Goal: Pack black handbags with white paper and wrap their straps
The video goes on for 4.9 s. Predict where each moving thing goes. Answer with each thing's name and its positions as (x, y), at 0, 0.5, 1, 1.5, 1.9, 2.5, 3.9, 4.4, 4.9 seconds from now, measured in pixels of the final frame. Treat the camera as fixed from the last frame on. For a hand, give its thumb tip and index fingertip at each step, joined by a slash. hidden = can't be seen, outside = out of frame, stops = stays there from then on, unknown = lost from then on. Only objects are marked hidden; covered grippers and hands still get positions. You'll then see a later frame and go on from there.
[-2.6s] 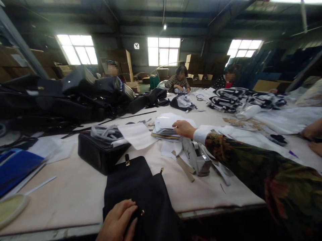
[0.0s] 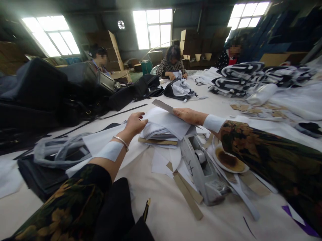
left hand: (148, 121)/(145, 116) (146, 117)/(145, 120) (146, 119)/(146, 119) (176, 135)/(180, 130) (177, 130)/(176, 131) (172, 124)/(174, 125) (179, 124)/(175, 126) (174, 127)/(175, 125) (171, 129)/(172, 129)
right hand: (170, 110)/(168, 114) (171, 110)/(169, 116) (171, 108)/(170, 115) (171, 109)/(171, 117) (171, 110)/(170, 116) (173, 102)/(171, 111) (175, 105)/(176, 115) stops

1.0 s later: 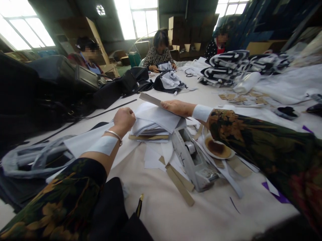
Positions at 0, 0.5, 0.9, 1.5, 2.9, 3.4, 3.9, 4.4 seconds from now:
left hand: (135, 115)/(135, 116) (166, 130)/(170, 125) (167, 124)/(166, 125) (161, 118)/(163, 119) (168, 118)/(165, 121) (163, 122)/(164, 119) (160, 124)/(162, 123) (161, 123)/(163, 125)
right hand: (159, 102)/(159, 110) (159, 103)/(160, 111) (158, 105)/(159, 111) (160, 96)/(160, 105) (161, 98)/(164, 109) (162, 98)/(165, 109) (161, 101)/(166, 111) (161, 102)/(167, 111)

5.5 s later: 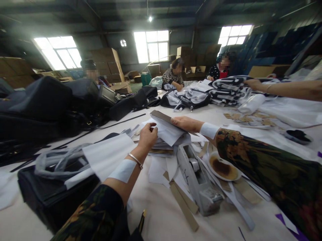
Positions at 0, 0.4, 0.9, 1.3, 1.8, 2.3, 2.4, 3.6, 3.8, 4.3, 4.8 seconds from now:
white card with grey-brown back: (166, 119) (166, 119) (166, 119) (166, 118) (166, 118) (174, 114) (174, 115) (158, 135) (166, 134) stops
white tissue paper sheet: (165, 131) (167, 131) (167, 130) (169, 131) (166, 128) (165, 127) (165, 128) (118, 114) (115, 116) outside hidden
left hand: (157, 128)/(156, 125) (160, 122)/(160, 126) (168, 132)/(164, 131) (167, 133)/(168, 126) (166, 131)/(166, 135) (160, 126)/(161, 131) (169, 131)/(165, 127) (110, 113)/(111, 113) (115, 115)/(116, 116) (23, 240)/(50, 195) unknown
right hand: (169, 120)/(172, 128) (169, 120)/(170, 128) (169, 120)/(170, 128) (169, 120)/(169, 127) (168, 119)/(169, 126) (174, 106)/(175, 117) (174, 107)/(175, 117) (162, 140)/(160, 130) (159, 131)/(159, 120) (148, 198)/(145, 196) unknown

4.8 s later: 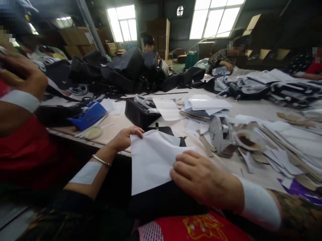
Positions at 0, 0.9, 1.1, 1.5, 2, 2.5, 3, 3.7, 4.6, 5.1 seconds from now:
black handbag with gold clasp: (164, 191) (168, 177) (167, 172) (167, 171) (165, 172) (169, 169) (172, 175) (164, 175) (168, 182) (166, 179)
white tissue paper sheet: (153, 161) (133, 169) (132, 170) (130, 174) (133, 179) (130, 199) (130, 199) (130, 199) (171, 146) (169, 152)
left hand: (143, 142)/(142, 139) (118, 150)/(119, 151) unknown
right hand: (175, 180)/(172, 183) (184, 145)/(177, 144) (183, 149)/(177, 146) (179, 144)/(171, 143) (176, 146)/(178, 146) (182, 137)/(183, 132) (192, 192)/(189, 188) (165, 180)/(161, 160) (169, 181)/(162, 158) (174, 180)/(166, 163)

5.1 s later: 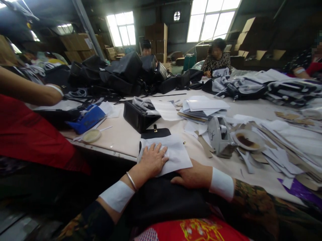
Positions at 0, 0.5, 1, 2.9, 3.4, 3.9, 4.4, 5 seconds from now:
white tissue paper sheet: (167, 155) (157, 158) (159, 155) (185, 144) (167, 155) (164, 158) stops
right hand: (173, 183)/(164, 165) (155, 156)/(153, 148) (162, 158)/(162, 145) outside unknown

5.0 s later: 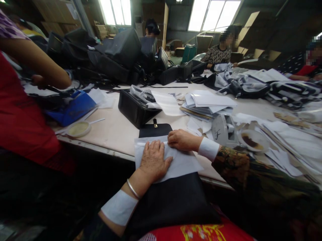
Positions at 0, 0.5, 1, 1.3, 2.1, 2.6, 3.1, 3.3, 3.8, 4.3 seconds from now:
black handbag with gold clasp: (169, 181) (167, 182) (164, 188) (167, 188) (171, 187) (173, 186) (175, 185) (176, 184) (174, 186) (174, 188)
white tissue paper sheet: (169, 158) (168, 158) (165, 166) (159, 171) (159, 176) (159, 179) (163, 177) (163, 176) (161, 179) (161, 183)
left hand: (171, 157)/(163, 143) (171, 157)/(163, 144) (170, 160)/(165, 144) (157, 170)/(160, 157) unknown
right hand: (170, 145)/(169, 146) (156, 129)/(159, 123) (164, 151)/(159, 150) (164, 162)/(159, 160) (169, 177)/(167, 169) (169, 170)/(166, 167) (176, 163)/(172, 164) (176, 162)/(172, 164) (174, 169)/(171, 169) (179, 177)/(169, 170)

